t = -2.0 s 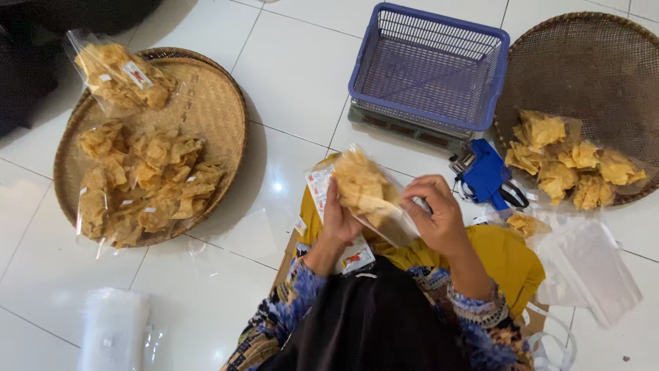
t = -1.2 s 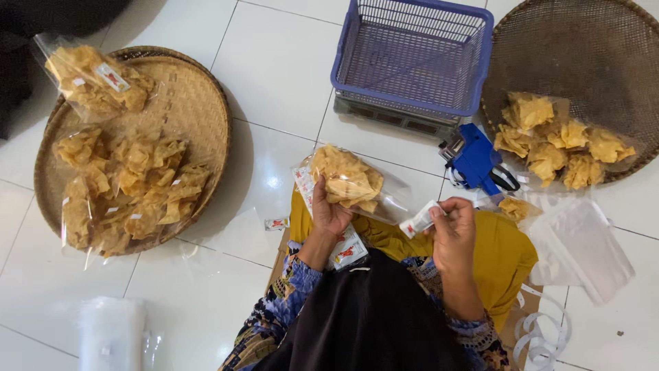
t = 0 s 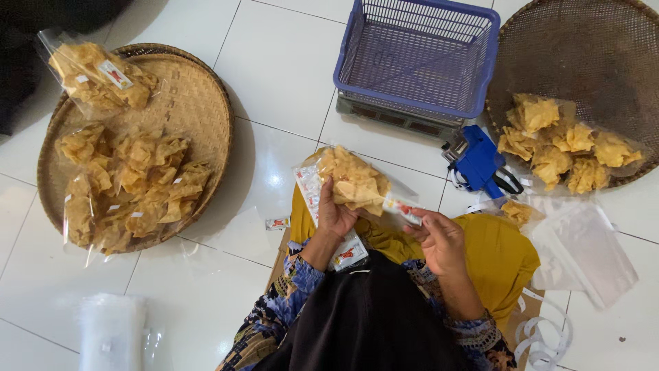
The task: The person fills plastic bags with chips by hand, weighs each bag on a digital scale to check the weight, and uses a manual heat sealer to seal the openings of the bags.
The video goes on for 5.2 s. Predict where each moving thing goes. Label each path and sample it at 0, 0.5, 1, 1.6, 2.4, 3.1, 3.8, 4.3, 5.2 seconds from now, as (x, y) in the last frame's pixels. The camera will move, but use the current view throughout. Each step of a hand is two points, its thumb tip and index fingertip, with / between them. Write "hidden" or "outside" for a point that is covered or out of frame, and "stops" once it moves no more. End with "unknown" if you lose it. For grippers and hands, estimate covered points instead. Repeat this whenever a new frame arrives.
clear plastic bag of chips: (356, 183) (363, 183) (367, 186) (367, 187) (370, 186) (382, 186) (428, 56) (424, 83) (424, 83)
small white and red sachet: (405, 210) (393, 207) (386, 209) (398, 201) (381, 192) (382, 175) (443, 32) (432, 67) (432, 67)
left hand: (329, 178)/(352, 170) (341, 181)/(356, 177) (342, 184)/(365, 178) (359, 191)/(364, 184) (352, 183)/(372, 180) (358, 168)/(387, 169) (313, 192)/(316, 187) (288, 214)/(287, 208) (221, 183)/(203, 181)
right hand: (427, 221)/(418, 214) (406, 225)/(401, 212) (394, 225)/(392, 209) (401, 222)/(400, 211) (404, 222)/(394, 203) (416, 202)/(415, 180) (463, 37)/(456, 32) (445, 118)/(467, 97) (369, 243)/(367, 231)

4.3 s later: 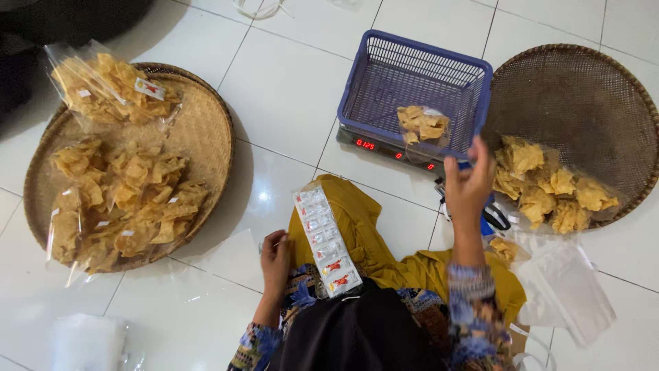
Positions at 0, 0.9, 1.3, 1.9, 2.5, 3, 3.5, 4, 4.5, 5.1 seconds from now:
clear plastic bag of chips: (182, 209) (182, 209) (182, 209) (182, 209) (191, 205) (336, 198) (397, 194) (389, 203) (392, 204) (392, 211)
left hand: (285, 239)/(283, 233) (219, 203)/(201, 200) (184, 223)/(160, 219) (163, 230)/(156, 226) (169, 187)/(164, 196) (325, 165)/(317, 164) (368, 166)/(370, 173) (374, 189)/(402, 195) (382, 196)/(398, 193) (370, 192)/(399, 192)
right hand: (447, 161)/(469, 143) (365, 276)/(363, 262) (366, 277)/(366, 262) (369, 275)/(368, 260) (371, 274)/(372, 259) (389, 238)/(380, 210) (432, 200)/(421, 191) (431, 257)/(425, 247) (405, 247)/(407, 236) (418, 246)/(415, 238)

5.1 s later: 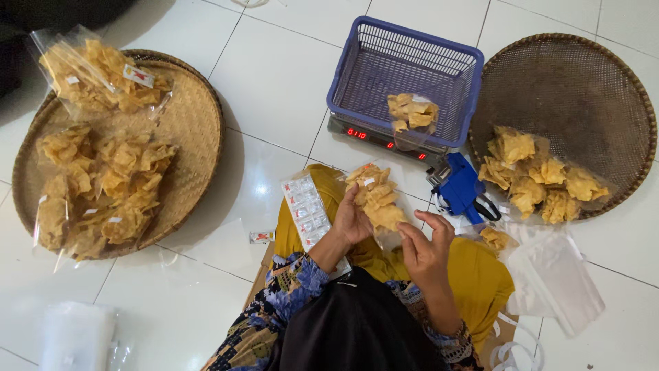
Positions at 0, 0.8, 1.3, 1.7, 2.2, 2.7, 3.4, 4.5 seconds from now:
clear plastic bag of chips: (378, 201) (368, 194) (372, 213) (371, 214) (374, 190) (375, 185) (381, 196) (394, 223)
long flat yellow chip: (388, 217) (415, 228) (433, 186) (431, 145) (441, 245) (404, 209) (394, 203) hidden
left hand: (356, 183)/(385, 183) (348, 180)/(378, 179) (353, 196)/(377, 194) (353, 197)/(376, 195) (350, 182)/(381, 178) (359, 184)/(386, 176) (364, 188)/(388, 184) (371, 207)/(399, 206)
right hand: (401, 234)/(398, 225) (446, 241)/(446, 236) (467, 190)/(469, 185) (454, 148)/(454, 145) (476, 244)/(477, 242) (429, 231)/(432, 227) (402, 233)/(393, 220) (464, 175)/(467, 171)

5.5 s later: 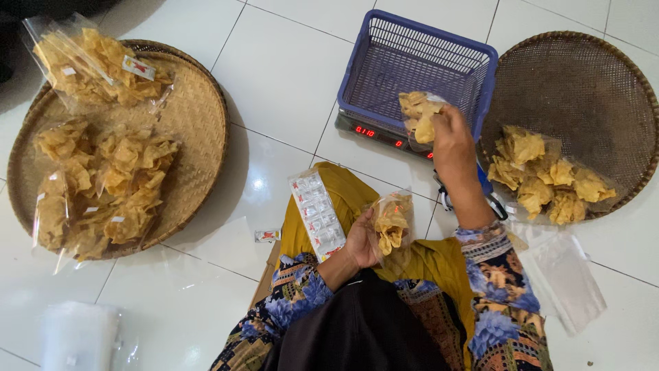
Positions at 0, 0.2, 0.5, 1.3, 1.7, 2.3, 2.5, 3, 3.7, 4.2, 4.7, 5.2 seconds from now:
clear plastic bag of chips: (420, 111) (420, 111) (420, 111) (420, 111) (428, 117) (602, 107) (587, 128) (547, 146) stops
clear plastic bag of chips: (392, 224) (391, 227) (405, 233) (399, 233) (398, 235) (399, 230) (404, 224) (407, 218) (327, 173) (343, 187) (285, 177) (274, 186)
strip of seasoning sachets: (319, 217) (319, 217) (319, 217) (319, 217) (319, 217) (319, 217) (319, 217) (319, 217) (331, 248) (335, 222) stops
left hand: (371, 210)/(399, 210) (372, 210)/(400, 212) (385, 214)/(412, 218) (384, 214)/(406, 221) (383, 215)/(404, 222) (385, 213)/(407, 219) (389, 208)/(412, 211) (392, 201)/(413, 205) (307, 171)/(332, 160) (319, 182)/(345, 173) (264, 180)/(290, 162) (246, 190)/(274, 173)
right hand: (436, 130)/(435, 120) (440, 158)/(438, 148) (468, 225)/(470, 220) (440, 131)/(462, 116) (456, 108)/(457, 101) (654, 119)/(642, 114) (620, 133)/(618, 129) (572, 169)/(585, 160) (347, 251)/(353, 239) (373, 218)/(377, 207) (314, 250)/(317, 246) (319, 240)/(321, 236)

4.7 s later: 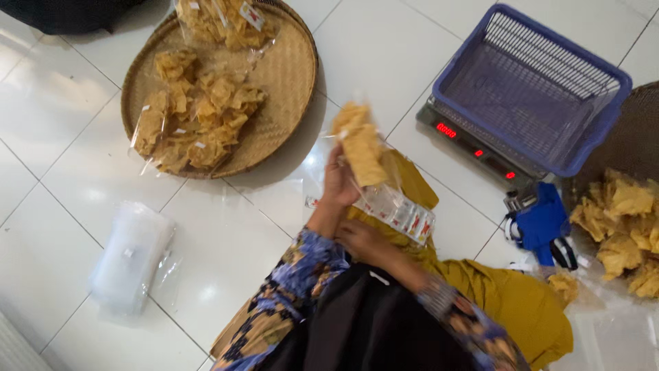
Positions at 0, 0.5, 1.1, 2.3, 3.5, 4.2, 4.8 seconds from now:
clear plastic bag of chips: (360, 147) (347, 152) (364, 155) (469, 203) (533, 260) (481, 273) (478, 286)
small white and red sachet: (312, 202) hidden hidden (464, 237) (523, 232) (496, 245) (464, 279)
left hand: (340, 143)/(369, 134) (320, 148)/(350, 140) (337, 149)/(369, 145) (442, 192)/(465, 197) (445, 250)/(451, 197) (454, 272)/(472, 237) (460, 296)/(485, 266)
right hand: (363, 228)/(367, 225) (372, 219)/(375, 216) (382, 229)/(383, 225) (491, 265)/(496, 256) (575, 242)/(578, 234) (532, 244)/(531, 239) (497, 285)/(496, 281)

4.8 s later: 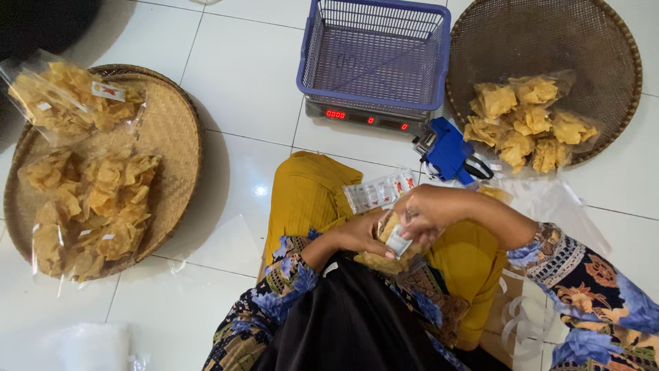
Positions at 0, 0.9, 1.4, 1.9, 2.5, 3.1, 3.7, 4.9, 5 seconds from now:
clear plastic bag of chips: (391, 243) (383, 114) (382, 81) (387, 84) stops
strip of seasoning sachets: (379, 192) (379, 192) (379, 192) (379, 192) (388, 187) (383, 198) (352, 189) (307, 246) (307, 246)
small white and red sachet: (398, 240) (381, 135) hidden hidden hidden hidden hidden hidden hidden
left hand: (389, 259)/(402, 221) (377, 150)/(373, 104) (372, 96)/(374, 62) (334, 149)/(329, 134) (359, 214)/(354, 197) (366, 196)/(360, 188) (348, 165)/(347, 148) (166, 182)/(141, 186) (131, 190)/(92, 203)
right hand: (405, 235)/(406, 231) (408, 114)/(409, 103) (408, 93)/(401, 82) (419, 135)/(417, 120) (383, 207)/(374, 186) (382, 198)/(375, 192) (345, 215)/(340, 203) (370, 205)/(371, 200) (369, 206)/(370, 201)

